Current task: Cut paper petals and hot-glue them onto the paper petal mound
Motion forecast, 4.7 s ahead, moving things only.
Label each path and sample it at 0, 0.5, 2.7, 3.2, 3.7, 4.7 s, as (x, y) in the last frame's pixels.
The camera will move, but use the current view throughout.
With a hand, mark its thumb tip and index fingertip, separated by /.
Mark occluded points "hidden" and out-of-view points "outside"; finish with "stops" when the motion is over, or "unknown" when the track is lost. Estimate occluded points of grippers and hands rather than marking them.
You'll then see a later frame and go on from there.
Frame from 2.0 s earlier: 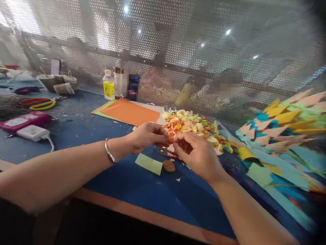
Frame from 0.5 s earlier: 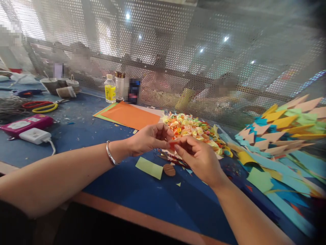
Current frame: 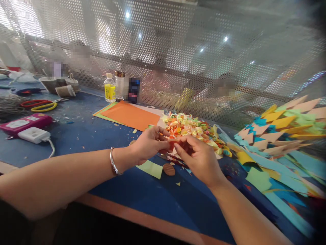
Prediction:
small peach and orange paper petal piece: (172, 142) (173, 141) (171, 143) (175, 145) (180, 150) (182, 153)
blue hot glue gun: (249, 193) (249, 193) (250, 188) (252, 191) (254, 195) (232, 192)
left hand: (174, 145)/(169, 137) (172, 146)/(171, 135) (167, 145)/(168, 142) (171, 149)/(173, 145) (174, 154)/(177, 150) (180, 159)/(181, 155)
right hand: (174, 145)/(173, 146) (178, 142)/(176, 148) (247, 191)/(249, 190) unknown

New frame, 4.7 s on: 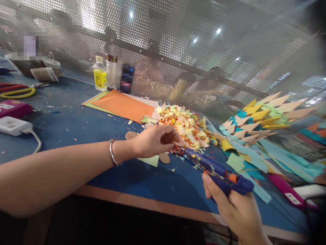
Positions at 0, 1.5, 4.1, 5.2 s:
small peach and orange paper petal piece: (179, 143) (178, 142) (166, 137) (171, 136)
blue hot glue gun: (220, 174) (221, 176) (254, 177) (254, 177)
left hand: (177, 148)/(177, 145) (179, 147)/(177, 140) (172, 142)/(164, 136) (174, 139)/(165, 135)

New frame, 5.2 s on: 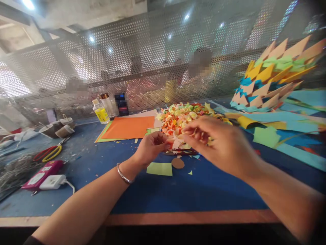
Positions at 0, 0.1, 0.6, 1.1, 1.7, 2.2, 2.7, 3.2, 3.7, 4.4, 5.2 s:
left hand: (176, 145)/(168, 143) (176, 145)/(168, 144) (175, 149)/(172, 142) (176, 144)/(171, 143) (176, 147)/(169, 138) (170, 137)/(167, 137) (172, 138)/(169, 135) (171, 137)/(168, 134) (172, 138)/(168, 134) (174, 142)/(170, 135) (173, 146)/(170, 134)

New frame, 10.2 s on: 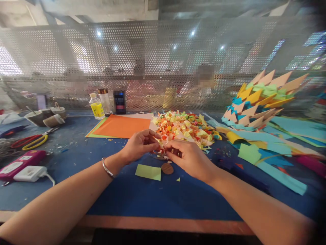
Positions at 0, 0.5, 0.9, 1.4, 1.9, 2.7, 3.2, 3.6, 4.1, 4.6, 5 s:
small peach and orange paper petal piece: (162, 148) (160, 158) (158, 163) (157, 163) (156, 162) (159, 159) (159, 159) (158, 162) (159, 149) (165, 147) (166, 148)
left hand: (162, 146)/(160, 139) (161, 158)/(163, 152) (159, 162)/(165, 152) (157, 163)/(165, 155) (157, 164)/(164, 155) (160, 159)/(164, 151) (160, 159)/(164, 151) (162, 159)/(164, 153) (161, 143)/(158, 142) (163, 151)/(164, 140) (164, 152)/(165, 148)
right hand: (167, 153)/(165, 155) (164, 163)/(158, 157) (164, 166)/(160, 166) (161, 166)/(158, 167) (161, 165)/(158, 166) (164, 162)/(163, 165) (164, 163)/(161, 162) (163, 164)/(159, 166) (166, 158)/(163, 158) (169, 152)/(168, 149) (168, 153)/(167, 149)

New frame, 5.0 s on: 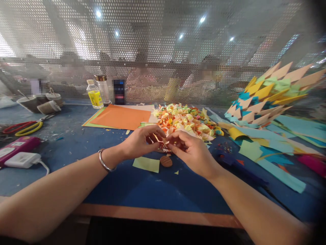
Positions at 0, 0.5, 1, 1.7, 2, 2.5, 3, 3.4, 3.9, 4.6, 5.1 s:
small peach and orange paper petal piece: (165, 141) (166, 141) (159, 137) (162, 137) (166, 143) (168, 148) (170, 154) (170, 154) (170, 154) (170, 152) (168, 152)
blue hot glue gun: (238, 168) (238, 168) (238, 168) (242, 166) (249, 165) (230, 181) (221, 182) (217, 182) (214, 184) (230, 183) (228, 184)
left hand: (163, 145)/(164, 141) (159, 143)/(164, 144) (157, 139)/(161, 140) (161, 139)/(164, 140) (163, 142)/(165, 144) (164, 146)/(167, 149) (167, 148)/(169, 153) (167, 149)/(168, 154) (167, 150)/(168, 154) (165, 149)/(168, 152) (166, 151)/(168, 150)
right hand: (168, 145)/(166, 141) (167, 146)/(166, 138) (214, 163)/(214, 154) (241, 170)/(238, 162) (244, 171)/(246, 165) (217, 190)/(216, 189) (211, 189)/(210, 189) (207, 189)/(208, 191) (208, 190)/(211, 198) (216, 190)/(218, 191) (218, 191)/(217, 186)

